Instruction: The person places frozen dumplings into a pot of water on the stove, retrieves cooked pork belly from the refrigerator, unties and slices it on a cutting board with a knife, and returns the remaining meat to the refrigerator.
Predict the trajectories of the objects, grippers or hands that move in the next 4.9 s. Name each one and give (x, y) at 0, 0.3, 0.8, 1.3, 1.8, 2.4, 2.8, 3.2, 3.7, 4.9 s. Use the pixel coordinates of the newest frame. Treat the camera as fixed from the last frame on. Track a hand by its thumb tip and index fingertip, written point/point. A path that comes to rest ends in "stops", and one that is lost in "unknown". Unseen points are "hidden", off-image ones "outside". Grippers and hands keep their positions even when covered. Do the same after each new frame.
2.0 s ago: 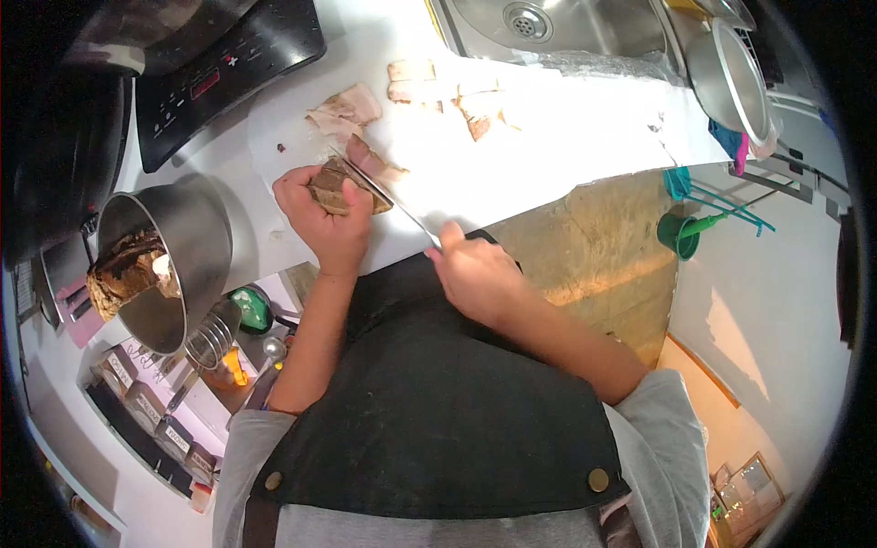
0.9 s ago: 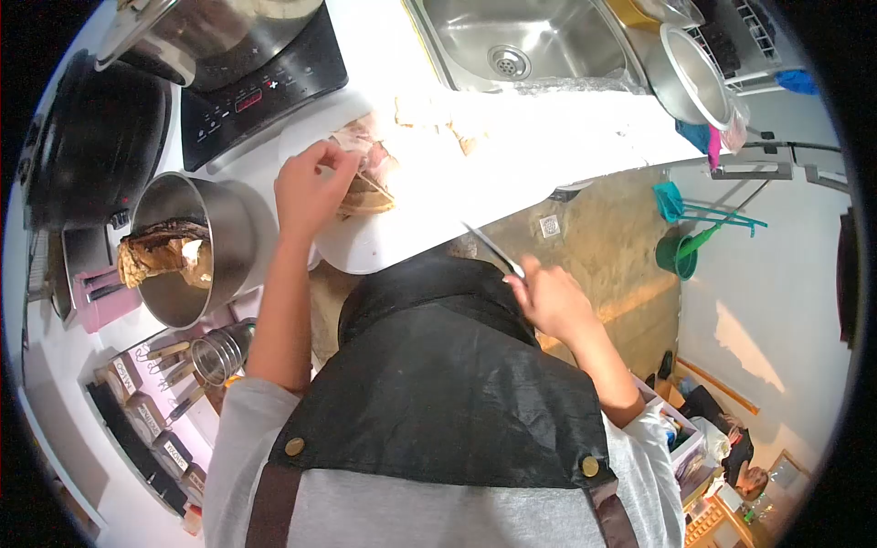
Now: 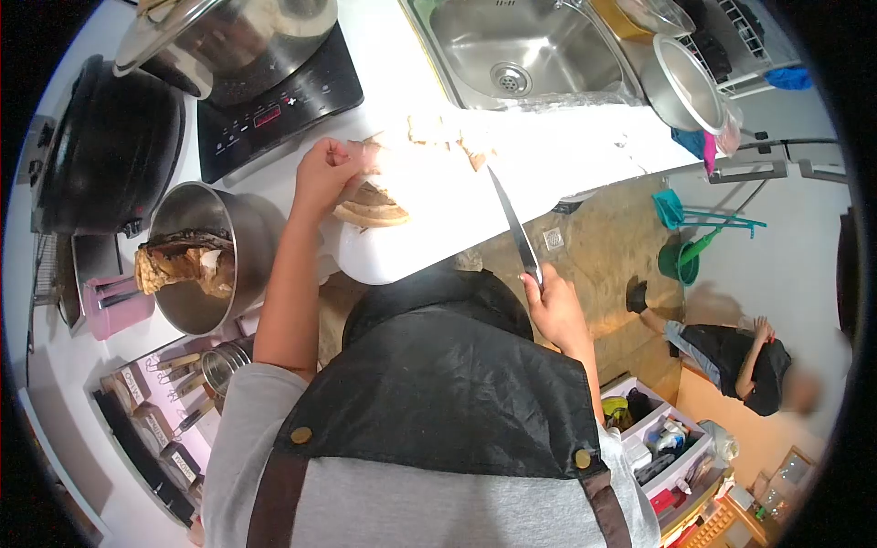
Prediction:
kitchen knife: (515, 226) (500, 227) (428, 232) (411, 239) (408, 243) (404, 240) (401, 240) (379, 220) (402, 235) (385, 223)
block of cooked pork belly: (370, 208) (370, 208) (375, 207) (364, 223) (362, 226) (362, 224) (362, 225) (361, 224) (363, 222) hidden
slice of pork belly: (373, 158) (362, 156) (355, 160) stops
left hand: (360, 158)/(346, 154) (358, 167)/(346, 171) (366, 202)/(344, 191) (361, 210)/(339, 207) (360, 213)/(340, 209) (358, 208)/(341, 202) stops
right hand: (525, 276)/(537, 284) (513, 275)/(527, 282) (465, 274)/(470, 255) (457, 284)/(474, 277) (455, 288)/(473, 282) (449, 283)/(467, 278) (444, 281)/(461, 275) (425, 260)/(443, 257) (441, 269)/(457, 263) (428, 262)/(440, 259)

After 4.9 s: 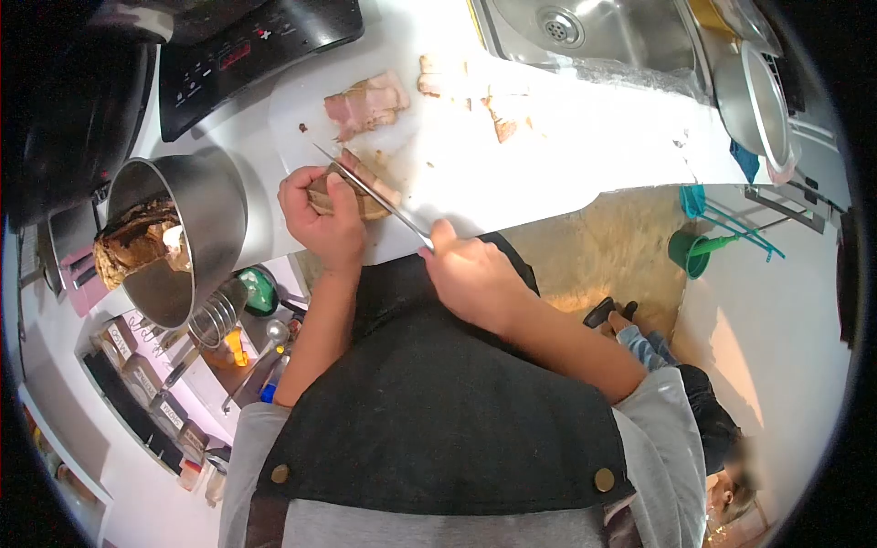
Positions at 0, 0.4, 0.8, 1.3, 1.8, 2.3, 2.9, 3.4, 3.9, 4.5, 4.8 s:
kitchen knife: (378, 199) (388, 202) (381, 189) (464, 248) (545, 250) (569, 254) (498, 242) (389, 227) (388, 225) (387, 221) (384, 217)
block of cooked pork belly: hidden (344, 193) (344, 195) (338, 205) (355, 216) (355, 216) (355, 216) (340, 199) stops
slice of pork belly: (367, 170) (367, 170) (367, 170) (367, 170) (402, 155) (447, 93) (423, 101) stops
right hand: (427, 257)/(444, 250) (435, 251)/(456, 249) (432, 243)/(448, 242) (510, 299)/(524, 292) (548, 310)/(558, 313) (561, 311)/(569, 320) (508, 286)/(523, 271) (438, 296)/(463, 291) (441, 294)/(462, 289) (437, 290)/(460, 281) (432, 285)/(454, 278)

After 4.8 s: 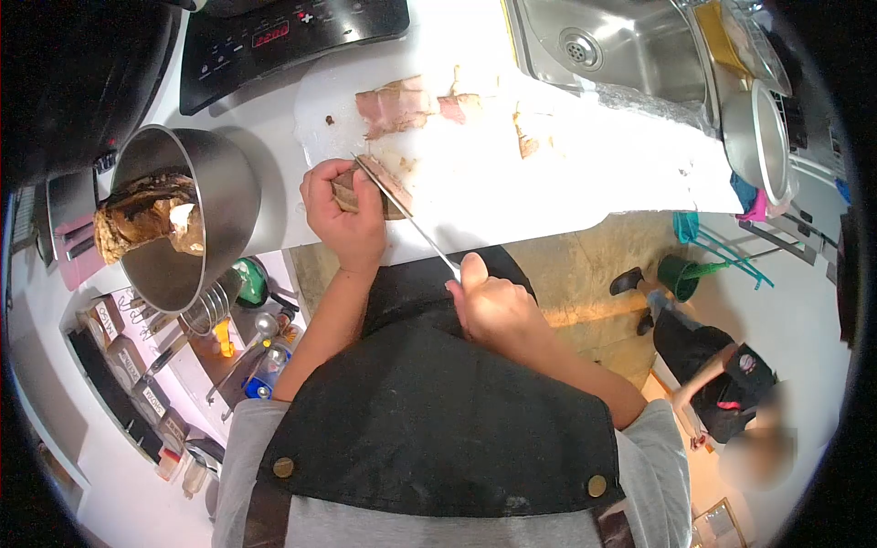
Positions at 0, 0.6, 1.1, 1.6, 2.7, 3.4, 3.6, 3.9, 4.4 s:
kitchen knife: (408, 216) (388, 195) (393, 194) (415, 214) (400, 201) (409, 192) (437, 212) (458, 223) (461, 223)
block of cooked pork belly: (366, 190) (368, 193) (371, 192) (368, 192) (369, 191) (370, 190) (371, 195) (388, 219) (388, 219)
slice of pork belly: hidden hidden (402, 175) (402, 175) (402, 175) (402, 175) (402, 175) (428, 179) (463, 182)
left hand: (355, 173)/(348, 166) (356, 170)/(345, 167) (360, 174)/(349, 169) (359, 175)/(348, 170) (359, 176)/(347, 171) (360, 173)/(349, 170) (361, 171)/(347, 161) (437, 191)/(425, 161) (460, 210)/(468, 185)
right hand: (451, 288)/(472, 283) (437, 263)/(458, 261) (443, 259)/(465, 261) (460, 282)/(484, 280) (444, 257)/(462, 257) (455, 253)/(467, 254) (485, 273)/(501, 272) (501, 280)/(518, 273) (509, 288)/(524, 279)

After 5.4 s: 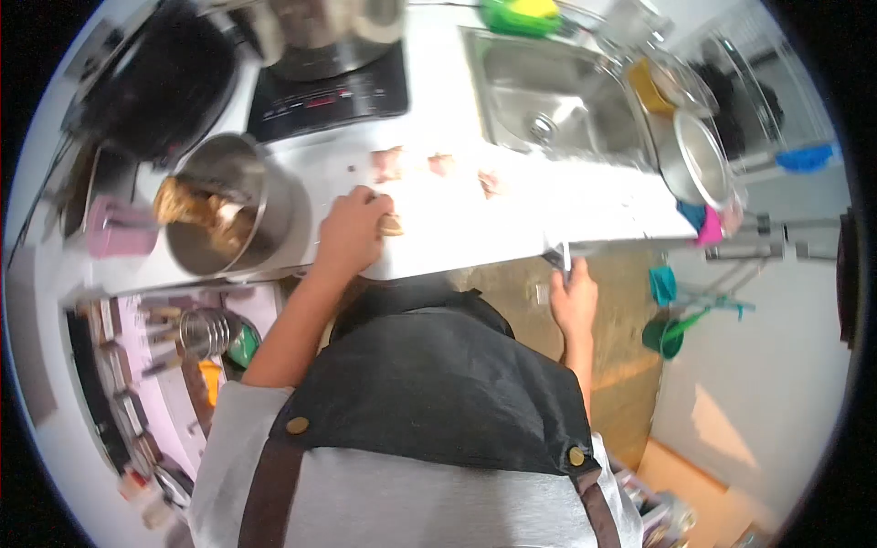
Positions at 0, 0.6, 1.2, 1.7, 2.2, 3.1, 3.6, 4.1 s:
kitchen knife: (559, 256) (417, 201) (375, 193) (431, 218) stops
block of cooked pork belly: (385, 223) (204, 215) (255, 194) (340, 207) (665, 231) (759, 254) hidden hidden
metal pot with cooked pork: (227, 205) (227, 205) (223, 221) (287, 241) (704, 279) (746, 240) hidden hidden
gray lower refrigerator door: hidden hidden hidden (749, 281) (757, 271) (781, 308) (774, 296) (777, 297)
left hand: (384, 237)/(383, 212) (225, 218)/(208, 187) (224, 280)/(227, 278) (316, 339)/(311, 341) (702, 329)/(697, 321) (744, 259)/(740, 259) (751, 190)/(746, 190) (689, 290)/(679, 287)
right hand: (556, 272)/(567, 265) (440, 243)/(446, 220) (400, 212)/(406, 192) (675, 325)/(674, 322) (766, 245)/(768, 255) (764, 340)/(766, 338) (760, 340)/(761, 339) (758, 333)/(761, 322)

